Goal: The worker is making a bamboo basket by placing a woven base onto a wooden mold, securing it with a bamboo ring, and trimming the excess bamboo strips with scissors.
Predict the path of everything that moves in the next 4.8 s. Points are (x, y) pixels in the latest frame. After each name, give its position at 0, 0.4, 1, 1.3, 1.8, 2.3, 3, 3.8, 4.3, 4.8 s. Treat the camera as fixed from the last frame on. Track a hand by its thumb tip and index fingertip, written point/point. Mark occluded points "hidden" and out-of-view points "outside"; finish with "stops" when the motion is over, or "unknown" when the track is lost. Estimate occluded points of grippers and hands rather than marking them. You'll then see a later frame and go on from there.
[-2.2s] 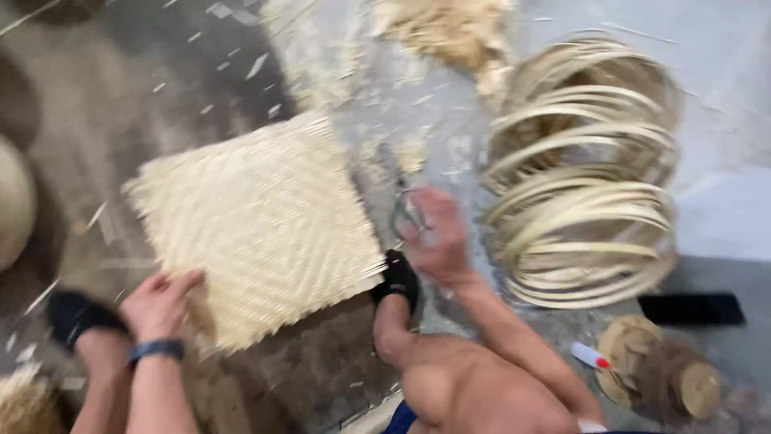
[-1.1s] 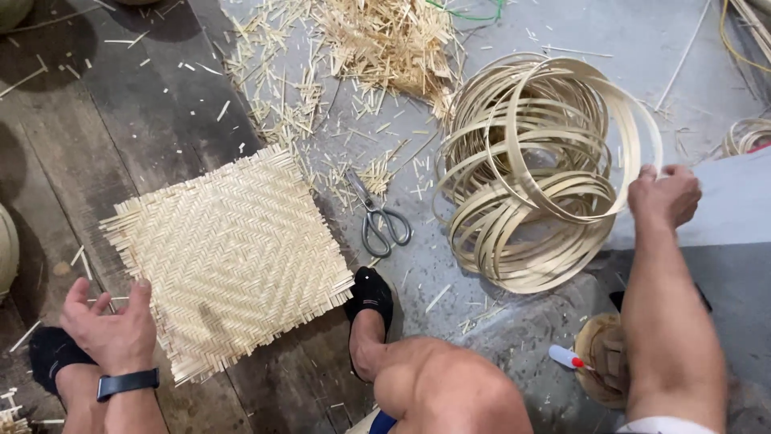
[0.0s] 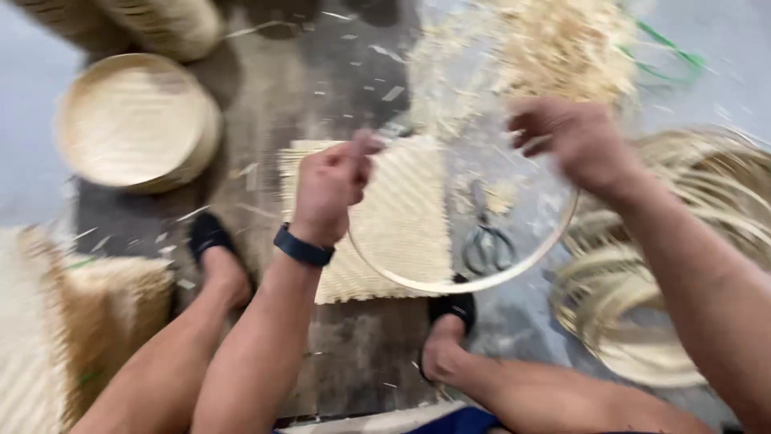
square woven bamboo mat: (376, 219) (376, 219) (376, 219) (376, 219) (376, 219) (376, 219) (376, 219) (376, 219) (394, 199) (405, 196)
thin bamboo ring: (461, 205) (412, 226) (428, 210) (423, 219) (394, 208) (381, 198) (376, 216) (380, 223) (392, 213) (404, 210)
left hand: (361, 148)/(379, 149) (321, 168)/(342, 185) (341, 183)/(347, 211) (324, 183)/(330, 187) (293, 176)/(300, 197) (284, 182)/(292, 193) (303, 225)/(300, 214) (318, 221)/(313, 214) (373, 161)/(367, 138) (393, 146)/(394, 146)
right hand: (539, 140)/(509, 123) (448, 144)/(442, 147) (449, 126)/(466, 152) (484, 117)/(480, 144) (483, 152)/(486, 183) (458, 195)/(451, 191) (437, 211)/(442, 203) (452, 209)/(451, 209) (393, 250)/(396, 221) (409, 183)/(410, 161)

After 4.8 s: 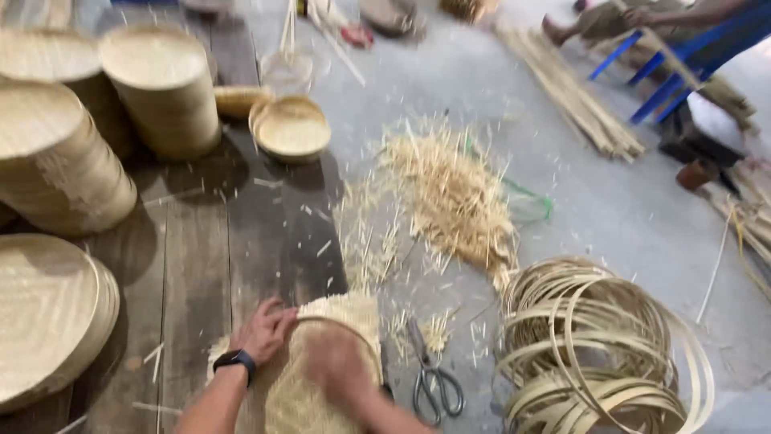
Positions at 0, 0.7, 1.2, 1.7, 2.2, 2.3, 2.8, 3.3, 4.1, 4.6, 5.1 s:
square woven bamboo mat: (307, 380) (305, 367) (314, 363) (315, 359) (310, 368) (308, 363) (290, 368) (275, 403) (310, 410) (301, 424) (287, 412)
thin bamboo ring: (311, 386) (309, 374) (315, 370) (316, 365) (311, 372) (308, 368) (290, 369) (275, 405) (313, 417) (302, 430) (287, 415)
round wooden mold: hidden hidden hidden hidden hidden hidden hidden hidden (313, 407) (302, 423) (288, 411)
large metal scissors: (429, 371) (429, 371) (429, 371) (429, 371) (429, 371) (429, 371) (429, 371) (429, 371) (429, 371) (409, 393) (377, 393)
left hand: (291, 321)/(293, 318) (296, 311)/(292, 323) (303, 307)/(300, 317) (307, 301)/(286, 317) (295, 299)/(284, 313) (274, 312)/(267, 316) (232, 325)/(230, 340) (190, 397)/(181, 398) (182, 411)/(226, 399) (324, 368)/(257, 380) (339, 404)/(300, 362)
right hand: (312, 361)/(309, 338) (353, 325)/(363, 335) (341, 311)/(355, 313) (340, 309)/(344, 322) (351, 314)/(357, 331) (352, 311)/(358, 328) (345, 311)/(350, 316) (420, 393)/(426, 386) (394, 367)/(371, 372) (412, 424)/(427, 401) (382, 407)/(394, 389)

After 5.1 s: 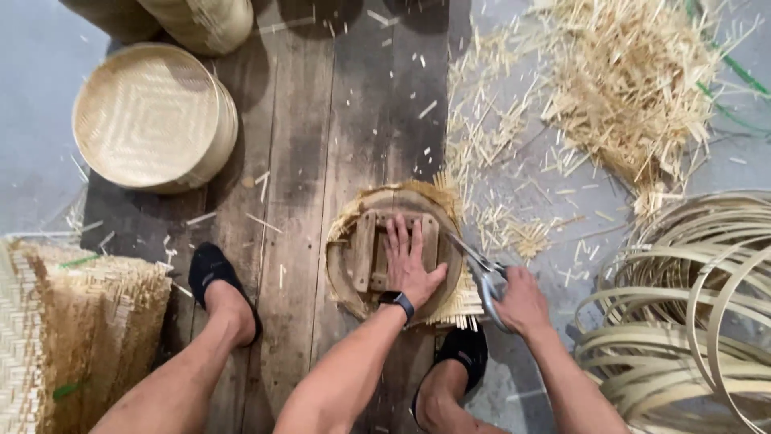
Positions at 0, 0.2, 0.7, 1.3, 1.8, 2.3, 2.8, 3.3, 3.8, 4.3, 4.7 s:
square woven bamboo mat: (395, 253) (400, 257) (395, 275) (387, 278) (381, 265) (377, 272) (372, 260) (363, 283) (367, 269) (368, 277) (368, 256)
thin bamboo ring: (395, 256) (398, 259) (394, 274) (387, 273) (381, 265) (377, 273) (375, 261) (367, 285) (370, 269) (367, 279) (367, 259)
round wooden mold: (395, 253) (398, 257) (394, 271) (390, 271) (383, 263) (378, 270) (376, 260) (368, 282) (369, 270) (368, 278) (366, 259)
large metal scissors: (484, 270) (482, 270) (490, 278) (456, 253) (456, 251) (465, 256) (468, 248) (471, 262) (457, 250) (447, 245) (447, 242)
left hand: (443, 265)/(414, 216) (439, 273)/(416, 221) (427, 293)/(424, 238) (407, 310)/(426, 259) (431, 286)/(392, 242) (417, 310)/(396, 255) (391, 325)/(396, 265) (410, 286)/(366, 241) (406, 294)/(381, 238) (394, 314)/(397, 250) (410, 266)/(370, 240)
right hand: (485, 283)/(504, 273) (485, 282)/(504, 277) (495, 282)/(509, 277) (465, 265)/(487, 265) (472, 262)/(482, 248) (476, 265)/(489, 261) (473, 260)/(486, 252) (471, 272)/(492, 258) (466, 265)/(484, 255) (449, 258)/(470, 245) (462, 262)/(473, 242)

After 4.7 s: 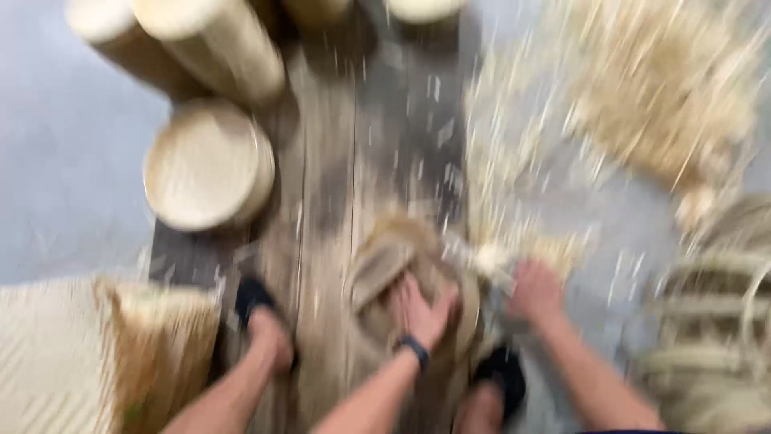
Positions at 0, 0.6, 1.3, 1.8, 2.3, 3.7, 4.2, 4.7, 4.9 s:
square woven bamboo mat: (412, 289) (422, 299) (413, 294) (415, 312) (413, 316) (407, 321) (420, 306) (427, 297) (428, 296)
thin bamboo ring: (412, 293) (422, 304) (413, 295) (415, 312) (413, 316) (407, 321) (420, 306) (427, 297) (428, 296)
round wooden mold: (410, 293) (419, 300) (413, 293) (416, 308) (413, 312) (406, 320) (420, 305) (428, 295) (428, 294)
large metal scissors: (492, 272) (493, 273) (508, 277) (490, 280) (481, 281) (551, 287) stops
left hand: (453, 299)/(413, 274) (468, 323)/(425, 285) (441, 334)/(428, 290) (428, 361)/(433, 303) (402, 375)/(432, 320) (369, 264)/(364, 263) (356, 294)/(354, 300) (391, 347)/(389, 347) (401, 358)/(397, 355)
right hand: (510, 293)/(520, 271) (510, 289)/(520, 276) (509, 289)/(524, 278) (508, 288)/(517, 273) (493, 294)/(510, 275) (468, 340)/(471, 340) (475, 343)/(478, 346) (486, 328)/(485, 327) (485, 322)/(485, 325)

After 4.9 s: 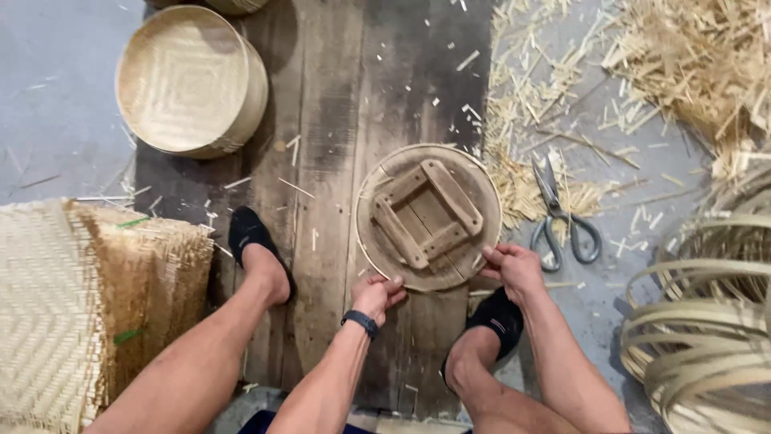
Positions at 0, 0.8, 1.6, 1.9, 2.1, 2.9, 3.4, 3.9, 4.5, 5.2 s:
square woven bamboo mat: (429, 217) (427, 212) (477, 184) (416, 158) (366, 151) (403, 180) (304, 75) (158, 73) (142, 82) (142, 82)
thin bamboo ring: (429, 217) (427, 212) (477, 187) (416, 158) (366, 151) (403, 180) (304, 75) (158, 73) (142, 82) (142, 82)
round wooden mold: (428, 216) (428, 211) (481, 215) (508, 270) (477, 254) (410, 246) (402, 225) (374, 217) stops
square woven bamboo mat: (42, 313) (42, 313) (42, 313) (42, 313) (42, 313) (42, 313) (42, 313) (42, 313) (42, 313) outside
left hand: (398, 277)/(394, 274) (383, 259)/(377, 263) (440, 213)/(432, 178) (369, 155)/(366, 132) (282, 117)/(297, 141) (447, 223)/(432, 189) (307, 171)/(318, 162) (212, 138)/(215, 121) (124, 280)/(50, 260) (112, 314)/(71, 300)
right hand: (486, 244)/(485, 247) (491, 229)/(498, 232) (518, 193)/(483, 172) (539, 212)/(505, 197) (516, 231)/(487, 221) (467, 268)/(453, 277) (503, 274)/(481, 276) (513, 268)/(494, 276) (466, 257)/(451, 260) (480, 252)/(468, 262)

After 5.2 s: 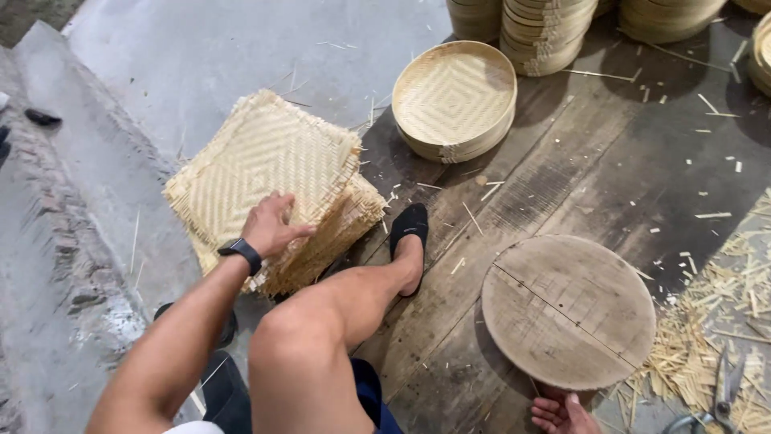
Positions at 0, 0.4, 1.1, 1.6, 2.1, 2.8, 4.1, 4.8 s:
square woven bamboo mat: (263, 181) (264, 180) (198, 123) (212, 133) (148, 153) (561, 147) (625, 350) (568, 295)
left hand: (310, 227)/(291, 197) (305, 238)/(283, 202) (143, 142)/(152, 146) (136, 163)/(152, 164) (90, 175)/(97, 178) (466, 222)/(493, 213) (561, 373)/(568, 368) (512, 263)/(497, 230)
right hand: (573, 393)/(550, 390) (578, 390)/(561, 389) (583, 385)/(561, 382) (583, 388)/(561, 385) (588, 393)/(571, 387) (651, 397)/(610, 381) (552, 343)/(575, 314) outside

